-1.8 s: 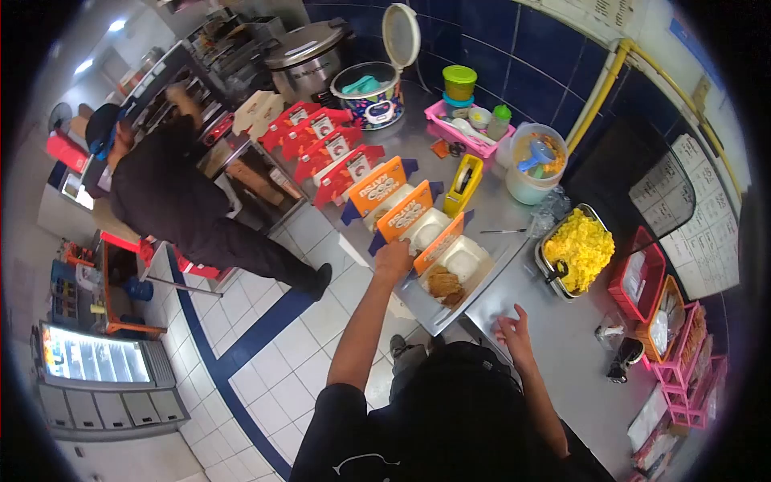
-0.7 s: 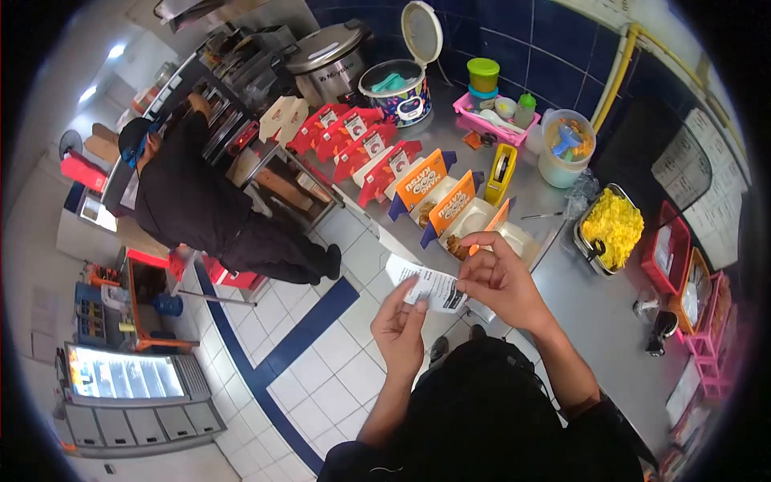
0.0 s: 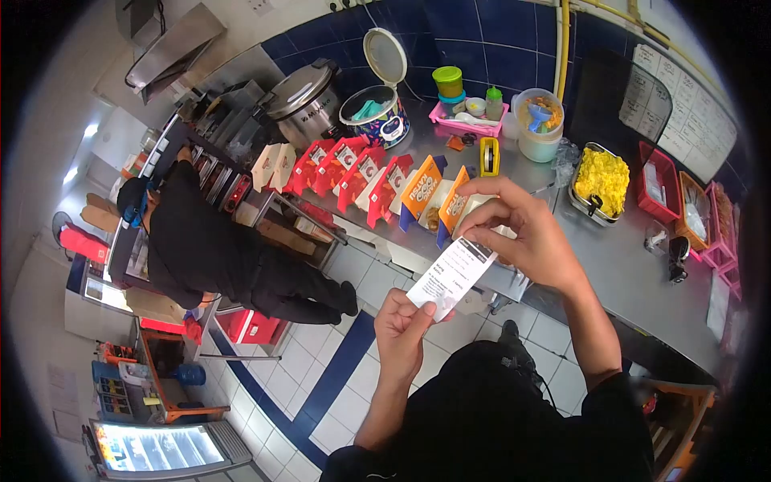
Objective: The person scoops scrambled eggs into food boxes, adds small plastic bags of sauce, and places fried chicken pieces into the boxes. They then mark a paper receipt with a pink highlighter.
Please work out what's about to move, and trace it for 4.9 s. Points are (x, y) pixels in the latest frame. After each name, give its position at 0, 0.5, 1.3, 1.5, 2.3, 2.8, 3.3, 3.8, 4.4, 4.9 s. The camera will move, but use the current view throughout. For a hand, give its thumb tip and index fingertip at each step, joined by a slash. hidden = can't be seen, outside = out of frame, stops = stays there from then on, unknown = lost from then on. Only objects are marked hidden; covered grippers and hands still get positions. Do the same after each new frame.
white paper receipt: (452, 277) (454, 274) (454, 318) (441, 321) (427, 291) (434, 291) (414, 320) (444, 323) (500, 259) (520, 253)
orange katsu meal box: (516, 236) (516, 236) (516, 236) (516, 236) (516, 236) (516, 236) (516, 236) (554, 244) (563, 236) (564, 244)
black serving scoop: (594, 204) (594, 204) (594, 204) (594, 204) (594, 204) (594, 204) (594, 204) (594, 204) (594, 203) (615, 192)
left hand: (428, 302)/(420, 295) (434, 303)/(429, 308) (451, 321)/(457, 319) (436, 324)/(443, 324) (430, 307)/(427, 281) (443, 312)/(430, 282) (423, 317)/(425, 306) (452, 318)/(459, 312) (519, 262)/(516, 260) (533, 258)/(530, 254)
right hand: (473, 234)/(465, 188) (451, 307)/(451, 292) (454, 327)/(459, 338) (446, 324)/(452, 333) (452, 260)/(443, 267) (459, 307)/(457, 292) (495, 268)/(494, 276) (582, 244)/(583, 250) (593, 195)/(602, 207) (622, 199)/(624, 196)

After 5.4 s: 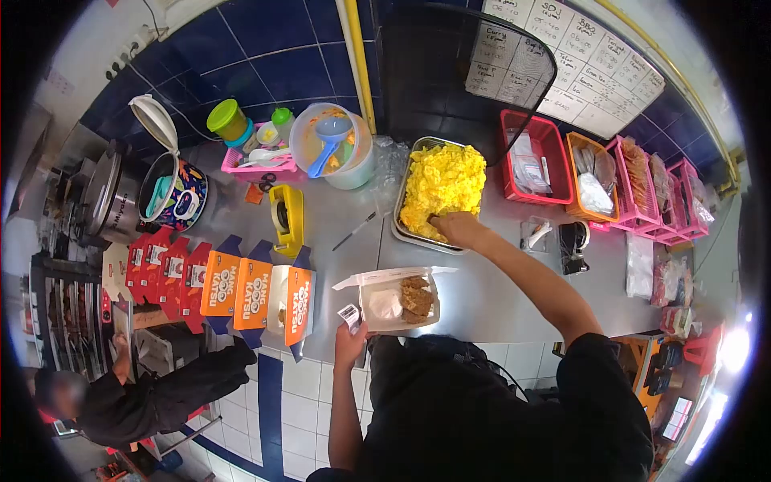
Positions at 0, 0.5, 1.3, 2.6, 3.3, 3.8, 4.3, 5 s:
white paper receipt: (351, 317) (349, 319) (346, 320) (373, 306) (274, 357) (338, 312) (293, 332) (339, 340)
orange katsu meal box: (290, 302) (290, 302) (290, 302) (290, 302) (290, 302) (307, 289) (308, 291) (325, 293)
black serving scoop: (434, 221) (445, 219) (480, 218) (410, 283) (477, 231) (442, 212) (442, 222) (448, 220)
left hand: (364, 320)/(363, 315) (364, 321)/(363, 314) (369, 319)/(358, 313) (389, 314)/(361, 302) (288, 349)/(280, 344) (345, 302)/(340, 297) (304, 325)/(293, 319) (344, 337)/(339, 335)
right hand: (440, 228)/(437, 221) (455, 216)/(458, 223) (495, 220)/(491, 226) (417, 302)/(418, 296) (488, 245)/(489, 241) (447, 226)/(441, 221) (451, 221)/(453, 222) (464, 223)/(464, 227)

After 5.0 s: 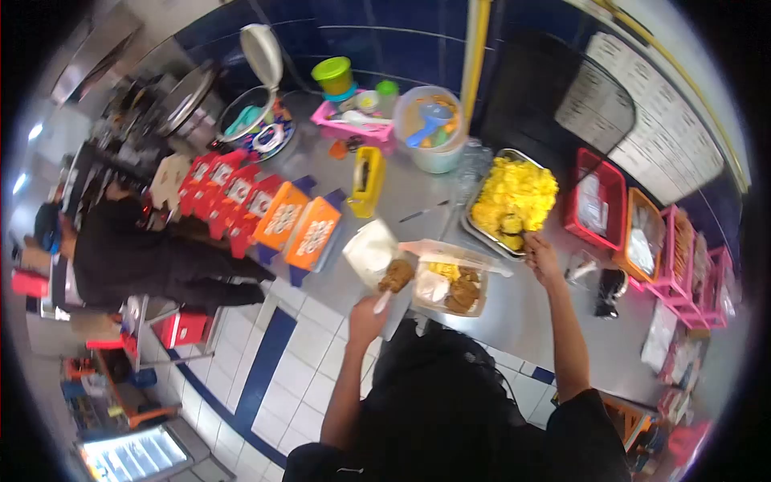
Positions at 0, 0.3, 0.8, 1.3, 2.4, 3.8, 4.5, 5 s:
white paper receipt: (382, 302) (347, 267) (365, 249) (363, 257) (348, 261) (357, 252) (331, 270) (274, 322)
black serving scoop: (513, 227) (523, 222) (493, 225) (513, 230) (460, 273) (393, 256) (395, 265) (530, 211)
left hand: (389, 301)/(383, 299) (363, 272)/(342, 255) (377, 263)/(358, 235) (374, 266)/(350, 250) (357, 272)/(340, 246) (363, 265)/(352, 247) (343, 283)/(338, 259) (289, 327)/(286, 319)
right hand: (527, 232)/(527, 236) (534, 230)/(530, 234) (506, 231)/(506, 231) (523, 228)/(521, 231) (480, 289)/(477, 295) (384, 274)/(392, 268) (397, 282)/(399, 278) (534, 228)/(536, 224)

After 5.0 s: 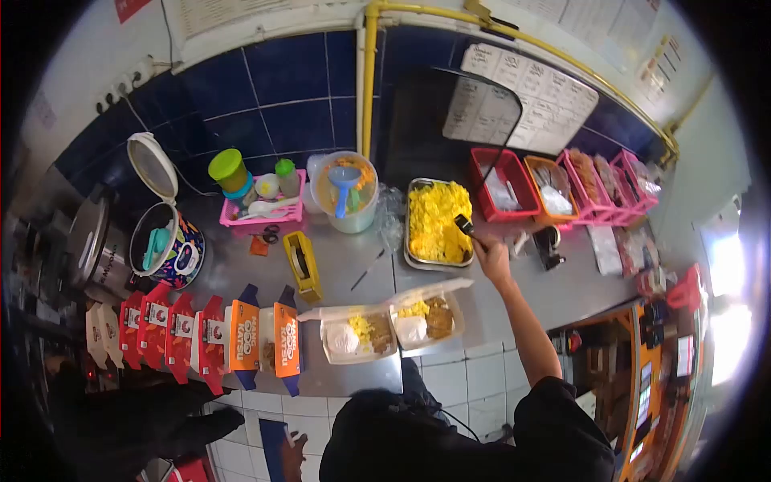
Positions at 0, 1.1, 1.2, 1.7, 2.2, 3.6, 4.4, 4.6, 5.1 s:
white paper receipt: (289, 436) (355, 461) (361, 462) (252, 416) (258, 396) (309, 399) (313, 409) (308, 409) (276, 412)
black serving scoop: (465, 225) (453, 236) (466, 237) (466, 252) (467, 250) (277, 348) (280, 353) (274, 360) (280, 338)
left hand: (307, 433)/(297, 427) (375, 445)/(370, 446) (367, 450)/(364, 450) (263, 404)/(262, 402) (272, 388)/(270, 384) (305, 403)/(299, 383) (308, 415)/(306, 392) (306, 415)/(304, 393) (286, 408)/(281, 400)
right hand: (475, 237)/(475, 233) (464, 232)/(460, 234) (472, 229)/(469, 231) (475, 241)/(479, 245) (481, 240)/(486, 249) (289, 362)/(287, 356) (287, 356)/(293, 356) (281, 358)/(288, 360) (301, 336)/(300, 330)

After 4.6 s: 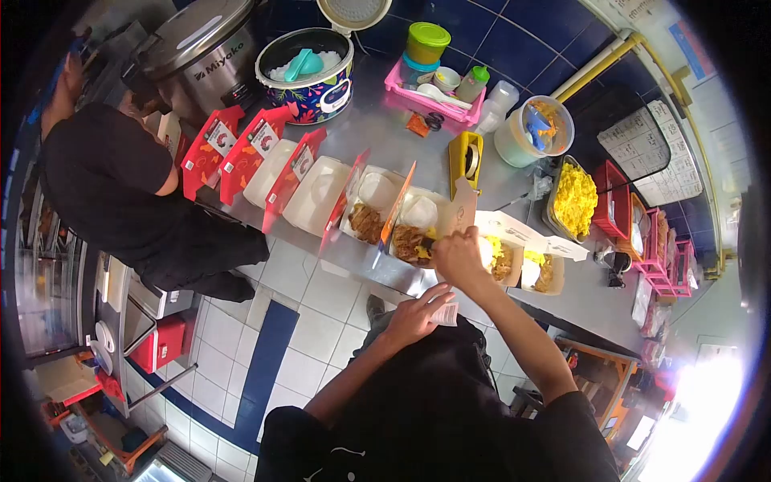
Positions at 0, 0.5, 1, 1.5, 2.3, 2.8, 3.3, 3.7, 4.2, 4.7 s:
white paper receipt: (443, 311) (388, 304) (343, 358) (404, 384) (416, 370) (400, 361) (364, 282) (404, 276) (397, 266) (394, 268)
black serving scoop: (428, 245) (473, 226) (583, 211) (557, 210) (564, 215) (568, 222) (581, 207) (430, 197) (398, 201) (403, 201)
left hand: (433, 317)/(452, 292) (403, 303)/(400, 292) (357, 346)/(357, 346) (415, 377)/(409, 374) (427, 362)/(417, 360) (410, 354)/(400, 352) (380, 273)/(361, 255) (407, 283)/(395, 247) (388, 276)/(389, 246) (388, 276)/(389, 248)
right hand: (442, 246)/(445, 250) (523, 232)/(515, 226) (601, 225)/(603, 216) (575, 221)/(574, 216) (593, 220)/(595, 225) (592, 231)/(586, 223) (603, 216)/(597, 211) (460, 196)/(461, 205) (389, 213)/(395, 211) (395, 214)/(397, 211)

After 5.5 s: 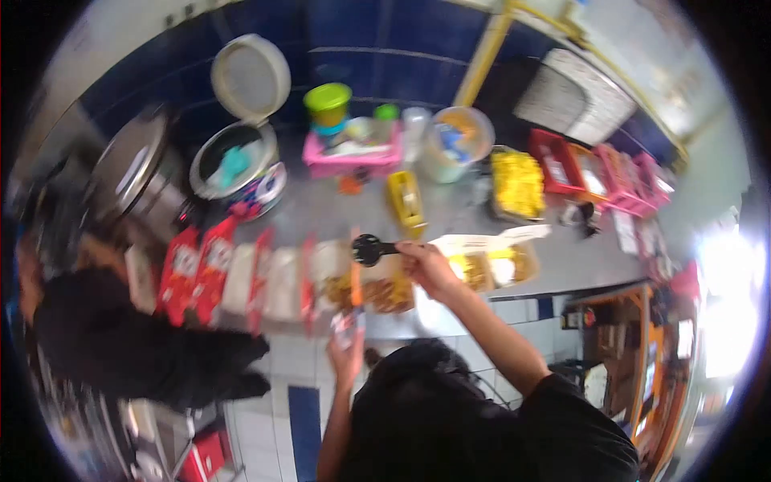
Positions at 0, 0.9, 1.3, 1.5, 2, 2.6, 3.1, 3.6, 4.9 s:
white paper receipt: (345, 330) (444, 291) (421, 271) (455, 277) (571, 262) (551, 271) (430, 315) (345, 359) (424, 279)
orange katsu meal box: (512, 261) (514, 262) (514, 261) (535, 258) (601, 262) (621, 247) stops
orange katsu meal box: (467, 268) (469, 268) (445, 271) (477, 264) (581, 262) (605, 249) stops
orange katsu meal box: (388, 284) (388, 284) (388, 284) (388, 284) (388, 284) (388, 284) (406, 270) (423, 265) (530, 249)
orange katsu meal box: (337, 277) (337, 277) (337, 277) (337, 277) (337, 277) (337, 277) (337, 277) (337, 277) (465, 265)
black serving scoop: (370, 249) (521, 202) stops
left hand: (360, 325)/(352, 316) (461, 287)/(443, 279) (432, 277)/(421, 276) (463, 279)/(457, 281) (578, 266)/(572, 264) (558, 274)/(552, 276) (440, 305)/(433, 310) (357, 339)/(346, 338) (441, 274)/(427, 277)
right hand: (403, 244)/(396, 249) (542, 262)/(537, 263) (539, 269)/(535, 268) (555, 271)/(551, 265) (612, 272)/(610, 271) (606, 294)/(608, 297) (565, 278)/(561, 280) (470, 292)/(467, 288) (548, 256)/(545, 254)

